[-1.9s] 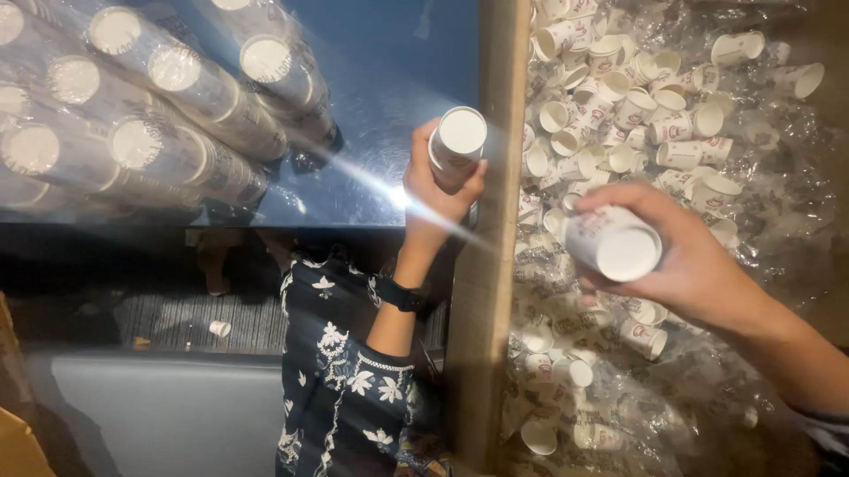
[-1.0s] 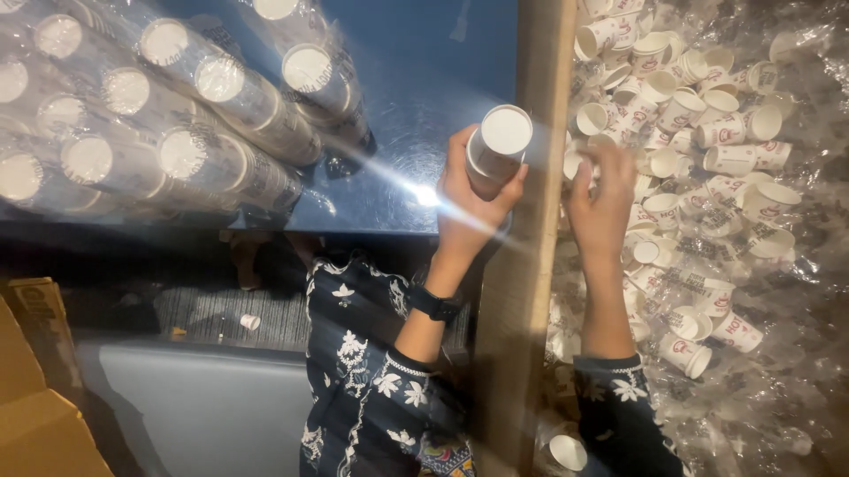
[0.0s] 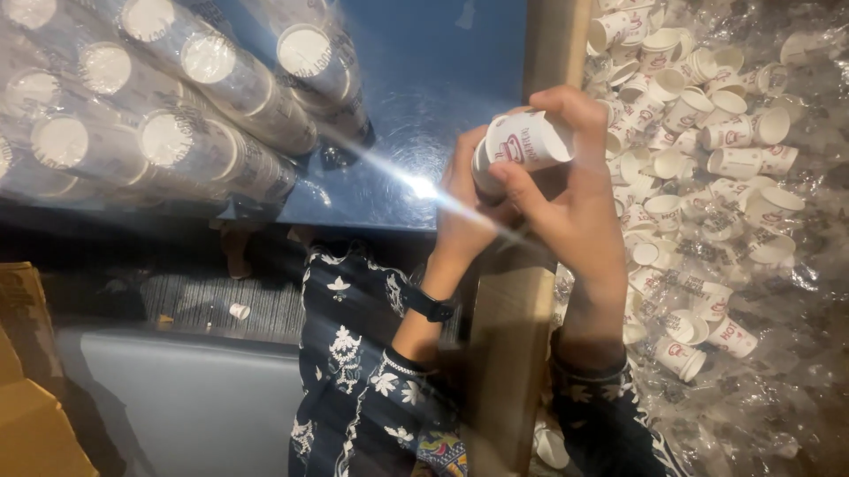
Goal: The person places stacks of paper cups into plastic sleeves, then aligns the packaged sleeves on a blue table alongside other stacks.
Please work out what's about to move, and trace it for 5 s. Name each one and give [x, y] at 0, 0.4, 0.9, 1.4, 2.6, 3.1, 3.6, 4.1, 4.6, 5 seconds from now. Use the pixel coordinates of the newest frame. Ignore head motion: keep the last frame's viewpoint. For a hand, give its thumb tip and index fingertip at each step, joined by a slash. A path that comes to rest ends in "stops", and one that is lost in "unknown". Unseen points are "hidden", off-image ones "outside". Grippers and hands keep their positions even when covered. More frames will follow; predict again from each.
tall stack of paper cups: [492, 172] [494, 175] [493, 163] [492, 156] [486, 157] [500, 238] outside outside stops
white printed paper cup: [529, 139] [511, 147] [515, 145] [513, 146] hidden hidden hidden hidden hidden hidden
white printed paper cup: hidden hidden hidden [655, 123] [488, 132] hidden hidden outside stops
left hand: [533, 182]/[493, 130] [530, 178]/[493, 133] [533, 181]/[495, 131] [530, 180]/[490, 132] [534, 183]/[496, 131] [536, 165]/[498, 118] [516, 172]/[487, 119] [473, 315]/[419, 269] [503, 351]/[496, 323] [499, 353]/[492, 327]
right hand: [500, 168]/[546, 106] [492, 176]/[513, 111] [554, 199]/[559, 184] [640, 113]/[687, 130] [482, 175]/[525, 130] [481, 168]/[528, 86] [500, 192]/[563, 82] [533, 232]/[527, 219] [548, 216]/[527, 216] [604, 228]/[611, 188]

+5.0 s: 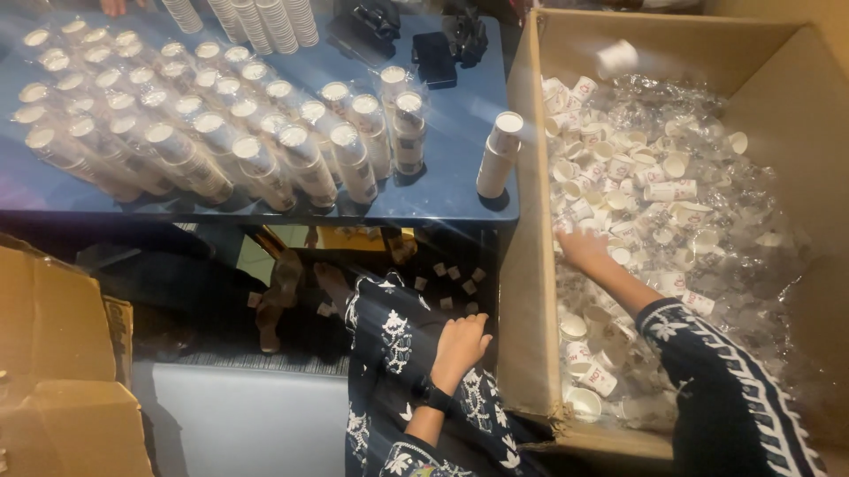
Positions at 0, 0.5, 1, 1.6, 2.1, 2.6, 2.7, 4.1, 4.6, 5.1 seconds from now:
clear plastic sleeve: hidden hidden [601, 224] [537, 247] [504, 284] [497, 280] [456, 343] [479, 295] [522, 155] [489, 119]
left hand: [491, 337]/[484, 316] [477, 320]/[483, 309] [491, 248]/[483, 226] [469, 230]/[466, 225] [438, 224]/[445, 223] [436, 216]/[442, 211] [441, 224]/[446, 221] [430, 244]/[437, 244] [516, 98]/[515, 98] [470, 135]/[464, 140]
right hand: [560, 260]/[559, 234] [583, 272]/[586, 261] [616, 187]/[619, 200] [563, 231]/[563, 250] [477, 221]/[445, 218] [476, 231]/[457, 237] [475, 248]/[448, 239] [477, 219]/[478, 222] [562, 101]/[559, 98] [490, 138]/[487, 129]

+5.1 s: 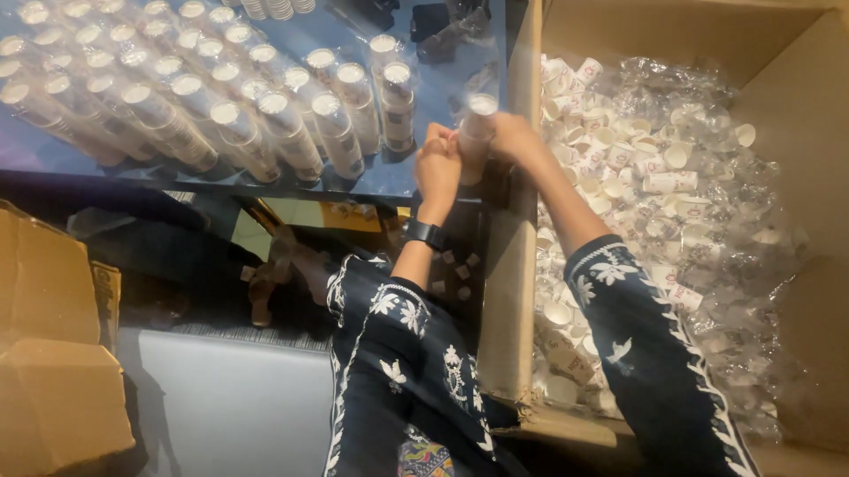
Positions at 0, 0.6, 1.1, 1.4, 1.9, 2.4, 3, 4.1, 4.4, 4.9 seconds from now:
tall stack of paper cups: [475, 135] [434, 157] [430, 234] [483, 271] [523, 101] [468, 239] [445, 264] [399, 229] [393, 223] [401, 231]
clear plastic sleeve: [478, 117] [424, 163] [411, 246] [453, 279] [420, 142] [438, 246] [430, 266] [407, 233] [402, 229] [406, 240]
left hand: [455, 133]/[450, 138] [425, 159]/[416, 149] [408, 173]/[413, 178] [403, 208]/[404, 210] [378, 226]/[349, 198] [470, 248]/[455, 210] [396, 215]/[411, 209] [376, 223]/[365, 217] [369, 222]/[332, 203] [352, 221]/[366, 223]
right hand: [478, 137]/[476, 126] [452, 138]/[454, 143] [449, 172]/[449, 172] [447, 183]/[444, 185] [473, 162]/[481, 136] [436, 228]/[427, 208] [420, 229]/[414, 204] [416, 266]/[415, 219] [412, 261]/[413, 212] [414, 252]/[415, 220]

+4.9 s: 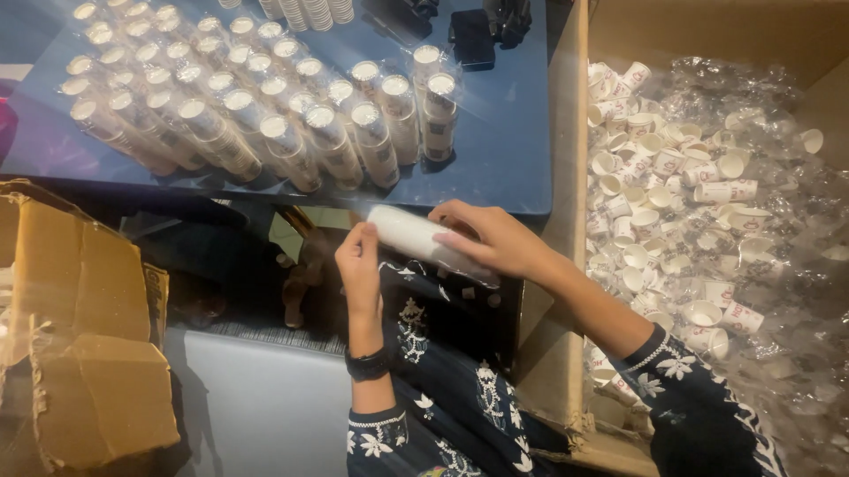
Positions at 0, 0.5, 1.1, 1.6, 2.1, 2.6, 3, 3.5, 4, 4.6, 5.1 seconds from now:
tall stack of paper cups: [424, 240] [459, 192] [459, 119] [456, 114] [446, 95] [433, 64] [431, 55] [427, 48] [426, 38] stops
clear plastic sleeve: [427, 242] [461, 190] [459, 119] [456, 114] [446, 95] [433, 64] [431, 55] [427, 48] [426, 38] stops
bunch of sleeved cup stacks: [379, 122] [379, 122] [379, 122] [390, 119] [390, 91] [379, 56] [380, 45] [379, 42] [381, 37] stops
left hand: [373, 224]/[387, 225] [407, 209]/[422, 206] [381, 171]/[284, 158] [388, 188]/[314, 169] [419, 160]/[335, 136] [412, 125]/[338, 101] [412, 118]/[342, 86] [407, 109]/[343, 82] [401, 105]/[337, 80] [387, 96]/[342, 82] [378, 94]/[352, 83]
right hand: [436, 256]/[437, 223] [436, 229]/[437, 176] [459, 158]/[478, 118] [434, 160]/[461, 107] [425, 141]/[445, 108] [421, 114]/[450, 72] [420, 105]/[444, 67] [432, 98]/[448, 71] [424, 87]/[446, 60] [427, 84]/[446, 60] [420, 80]/[432, 69]

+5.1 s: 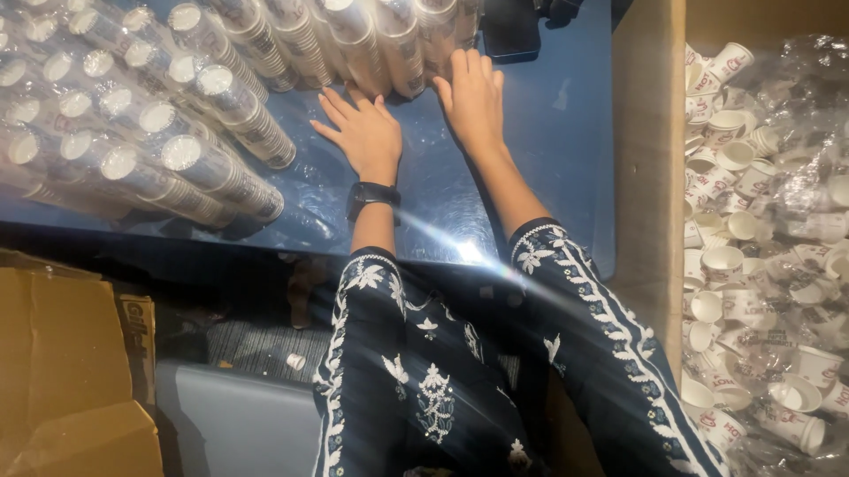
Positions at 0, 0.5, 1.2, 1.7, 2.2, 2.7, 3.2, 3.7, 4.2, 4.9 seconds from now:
tall stack of paper cups: [439, 33] [454, 11] stops
clear plastic sleeve: [439, 33] [454, 11] stops
bunch of sleeved cup stacks: [374, 37] [392, 20] stops
bunch of sleeved cup stacks: [212, 135] [212, 135] [212, 135] [232, 97] [257, 77] [273, 76] [283, 112] stops
left hand: [378, 97]/[344, 83] [402, 129]/[354, 110] [306, 196]/[189, 212] [312, 150]/[215, 154] [337, 127]/[283, 146] [350, 113]/[263, 123] [354, 148]/[291, 153] [345, 192]/[292, 183] [385, 241]/[353, 215] [583, 273]/[564, 228]
right hand: [434, 79]/[451, 64] [466, 102]/[472, 89] [489, 144]/[493, 132] [487, 147]/[492, 133] [483, 150]/[489, 134] [490, 155]/[495, 140] [484, 157]/[493, 140] [732, 160]/[712, 158] [737, 259]/[745, 258] [628, 225]/[602, 232]

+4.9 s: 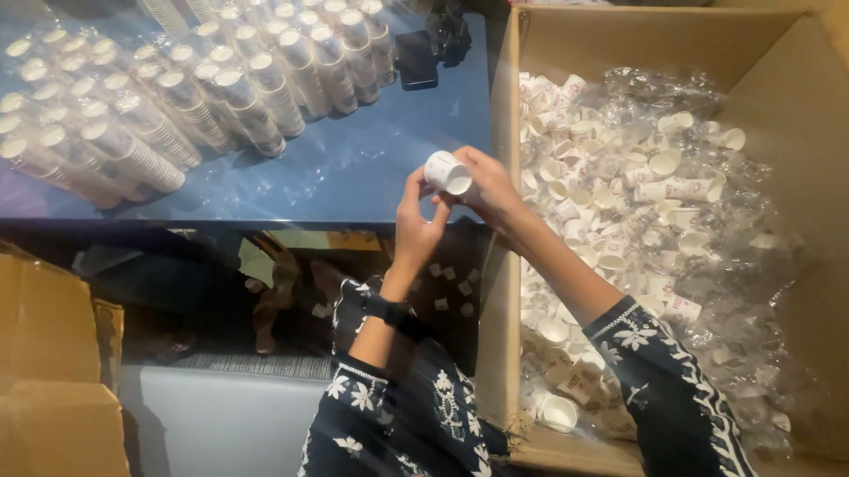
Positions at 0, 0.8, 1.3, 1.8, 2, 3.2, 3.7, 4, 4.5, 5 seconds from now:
white printed paper cup: [447, 174] [430, 163] [437, 164] [436, 167] [430, 167] [445, 178] [438, 173] stops
white printed paper cup: hidden hidden hidden [562, 65] [425, 143] [451, 166] [443, 162] stops
white printed paper cup: hidden hidden hidden hidden hidden hidden hidden hidden [570, 196] [501, 151]
left hand: [449, 198]/[431, 166] [445, 169]/[414, 140] [448, 172]/[423, 151] [449, 176]/[421, 156] [444, 179]/[410, 148] [457, 184]/[440, 161] [451, 179]/[434, 156] stops
right hand: [459, 151]/[449, 161] [557, 160]/[558, 159] [543, 222]/[546, 215] [557, 69]/[590, 42] [433, 166]/[424, 134] [601, 179]/[596, 175] [581, 255]/[591, 244] [555, 235]/[568, 215] [562, 225]/[563, 184] [489, 174]/[486, 138]

